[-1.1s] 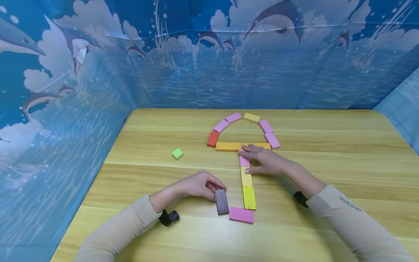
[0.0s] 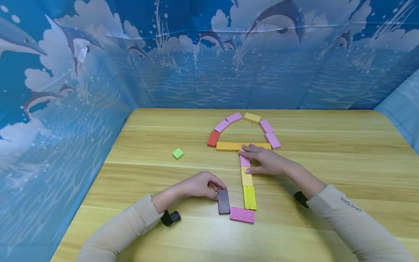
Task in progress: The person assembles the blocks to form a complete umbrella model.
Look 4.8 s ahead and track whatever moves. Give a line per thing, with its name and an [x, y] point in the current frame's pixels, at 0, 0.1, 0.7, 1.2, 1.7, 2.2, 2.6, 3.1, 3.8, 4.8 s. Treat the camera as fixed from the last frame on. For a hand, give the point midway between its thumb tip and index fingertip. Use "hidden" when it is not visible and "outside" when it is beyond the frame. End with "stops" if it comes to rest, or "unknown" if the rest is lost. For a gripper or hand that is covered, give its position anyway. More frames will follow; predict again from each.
small green cube: [178, 154] [178, 154] [178, 154] [178, 154] [178, 154] [178, 153] [178, 153] [181, 152] [188, 155] [209, 171]
left hand: [229, 195] [229, 195] [226, 188] [202, 160] [187, 151] [186, 153] [186, 154] [188, 153] [196, 156] [216, 172]

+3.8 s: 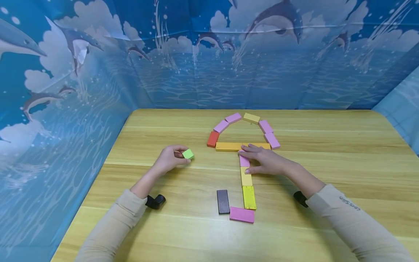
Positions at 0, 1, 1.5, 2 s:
small green cube: [188, 155] [209, 171] [216, 180] hidden
left hand: [196, 156] [216, 173] [223, 181] unknown

